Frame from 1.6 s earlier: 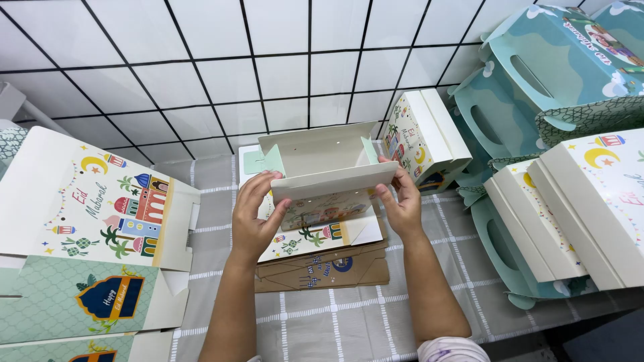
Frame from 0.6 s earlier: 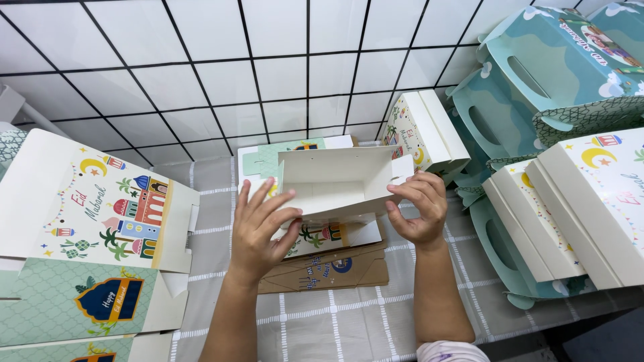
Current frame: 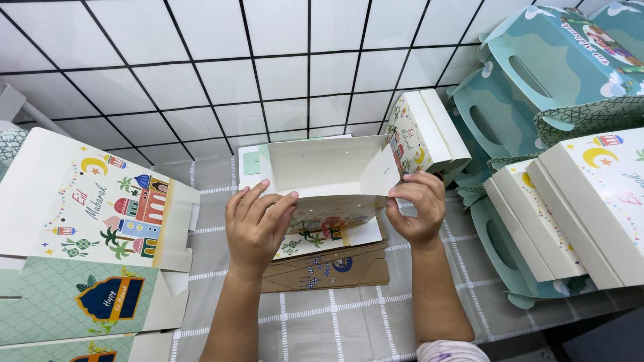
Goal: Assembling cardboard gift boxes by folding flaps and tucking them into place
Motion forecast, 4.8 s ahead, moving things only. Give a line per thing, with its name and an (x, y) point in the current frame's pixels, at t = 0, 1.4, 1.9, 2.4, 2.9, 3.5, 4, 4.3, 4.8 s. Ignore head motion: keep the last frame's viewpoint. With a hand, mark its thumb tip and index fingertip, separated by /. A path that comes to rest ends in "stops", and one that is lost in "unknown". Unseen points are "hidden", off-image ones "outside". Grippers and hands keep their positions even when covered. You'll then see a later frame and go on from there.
white and mint Eid Mubarak gift box: (330, 186) (332, 177) (323, 156) (321, 144) (317, 150) (309, 149) (302, 142) (298, 148) (297, 155)
left hand: (294, 204)/(297, 194) (308, 200)/(297, 169) (317, 188)/(304, 165) (324, 171)/(321, 117) (322, 166)/(306, 127) (315, 159)/(296, 139) (301, 153)/(287, 146) (309, 159)/(302, 156) (340, 146)/(292, 127)
right hand: (385, 196)/(391, 193) (356, 193)/(368, 167) (329, 173)/(342, 137) (316, 161)/(326, 121) (321, 163)/(328, 126) (320, 160)/(322, 124) (323, 150)/(333, 151) (315, 191)/(323, 163) (313, 208)/(328, 167)

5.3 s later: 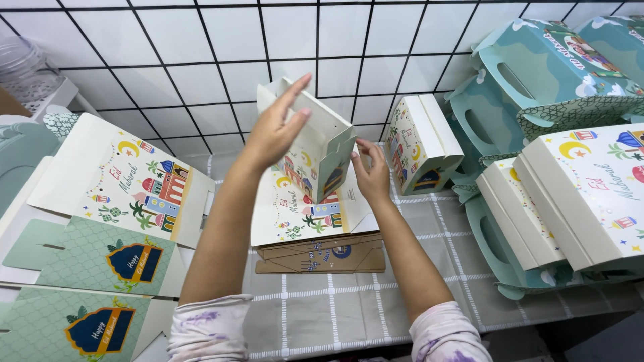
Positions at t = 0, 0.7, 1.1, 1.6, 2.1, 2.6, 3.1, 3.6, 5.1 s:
white and mint Eid Mubarak gift box: (310, 143) (314, 147) (314, 150) (311, 152) (310, 150) (312, 146) (312, 146) (323, 155) (325, 175)
left hand: (308, 109)/(307, 72) (304, 140)/(307, 110) (291, 128)/(288, 112) (299, 165)/(293, 135) (295, 160)/(286, 134) (273, 142)/(280, 111) (275, 142)/(281, 111) (287, 148)/(262, 106) (295, 208)/(274, 166)
right hand: (354, 153)/(356, 141) (351, 145)/(353, 137) (361, 140)/(364, 141) (332, 160)/(340, 134) (328, 158)/(339, 133) (387, 150)/(351, 123) (354, 167)/(370, 131) (350, 185)/(370, 145) (309, 174)/(297, 153)

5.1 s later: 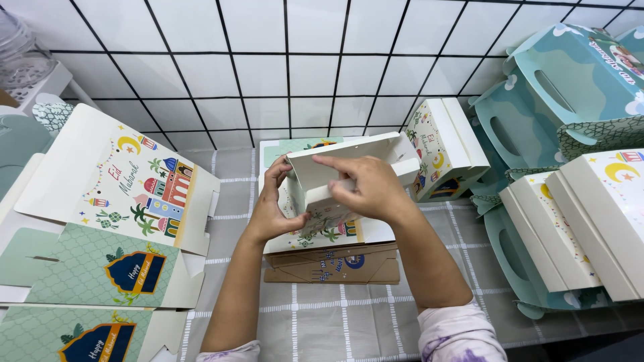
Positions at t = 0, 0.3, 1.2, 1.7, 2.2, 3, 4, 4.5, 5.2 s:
white and mint Eid Mubarak gift box: (344, 184) (345, 182) (337, 193) (338, 198) (341, 199) (347, 197) (341, 198) stops
left hand: (308, 217)/(288, 171) (320, 228)/(299, 170) (295, 225)/(288, 195) (280, 202)/(279, 158) (288, 240)/(300, 188) (327, 244)/(301, 170) (338, 251)/(321, 204) (337, 250)/(322, 218) (341, 251)/(327, 217)
right hand: (331, 185)/(316, 160) (325, 189)/(319, 154) (414, 154)/(396, 157) (409, 175)/(396, 174) (398, 184)/(383, 184) (415, 179)/(426, 163) (349, 224)/(350, 207) stops

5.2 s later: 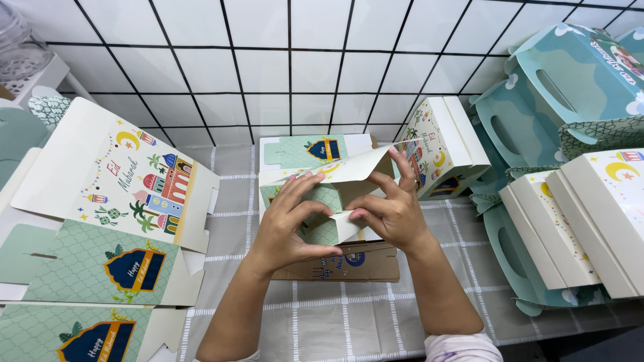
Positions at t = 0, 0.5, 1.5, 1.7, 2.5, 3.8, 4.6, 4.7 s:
white and mint Eid Mubarak gift box: (340, 195) (338, 195) (344, 201) (344, 207) (344, 207) (338, 205) (316, 189) (319, 190)
left hand: (344, 248)/(331, 213) (344, 244)/(329, 211) (340, 250)/(331, 218) (339, 258)/(333, 226) (344, 252)/(328, 224) (337, 242)/(318, 211) (262, 199)/(252, 169) (264, 201)/(256, 168)
right hand: (350, 217)/(350, 207) (349, 214)/(348, 204) (360, 212)/(355, 194) (347, 225)/(347, 177) (346, 212)/(334, 182) (340, 210)/(322, 179) (356, 222)/(417, 133) (362, 222)/(405, 135)

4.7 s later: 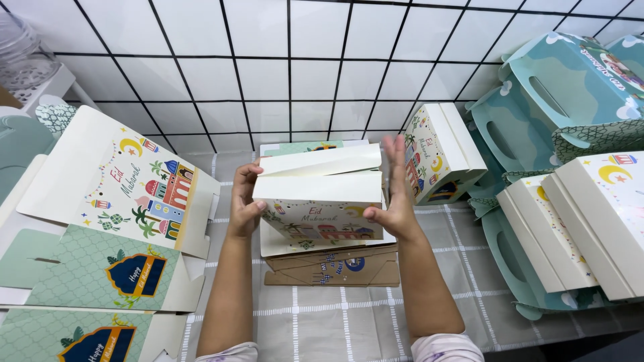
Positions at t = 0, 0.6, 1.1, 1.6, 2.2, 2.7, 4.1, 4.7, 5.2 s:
white and mint Eid Mubarak gift box: (320, 193) (325, 204) (321, 211) (319, 212) (319, 212) (318, 215) stops
left hand: (266, 204)/(258, 172) (306, 213)/(304, 181) (313, 236)/(313, 204) (312, 233)/(309, 204) (311, 228)/(311, 214) (325, 250)/(308, 215) (300, 216)/(297, 212) (314, 244)/(308, 208) (315, 244)/(311, 211)
right hand: (362, 223)/(403, 138) (334, 253)/(381, 162) (310, 265)/(345, 186) (306, 262)/(334, 192) (308, 255)/(328, 193) (308, 254)/(327, 226) (304, 267)/(321, 233) (311, 257)/(328, 226) (312, 256)/(331, 229)

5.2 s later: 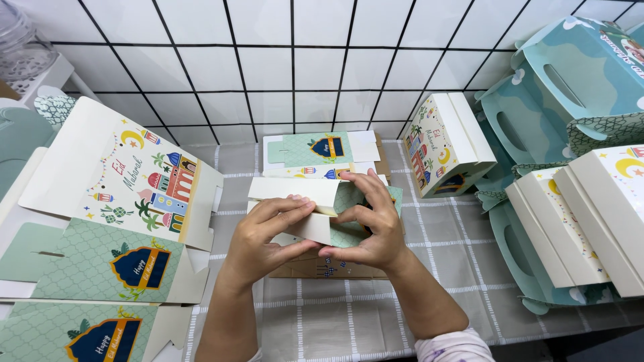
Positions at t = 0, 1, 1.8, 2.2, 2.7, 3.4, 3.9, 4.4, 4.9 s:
white and mint Eid Mubarak gift box: (322, 212) (317, 223) (318, 221) (318, 220) (318, 218) (316, 215) (345, 199) (377, 190) (354, 187)
left hand: (317, 239)/(314, 206) (328, 268)/(311, 231) (328, 259)/(306, 235) (329, 259)/(305, 236) (334, 258)/(315, 235) (337, 255)/(321, 228) (307, 220)/(289, 161) (365, 234)/(338, 185) (334, 203)/(306, 166)
right hand: (315, 252)/(334, 224) (319, 272)/(336, 241) (318, 267)/(334, 239) (319, 266)/(333, 236) (326, 262)/(341, 233) (332, 261)/(349, 210) (401, 191)/(395, 160) (435, 179)/(422, 157) (412, 174)/(398, 163)

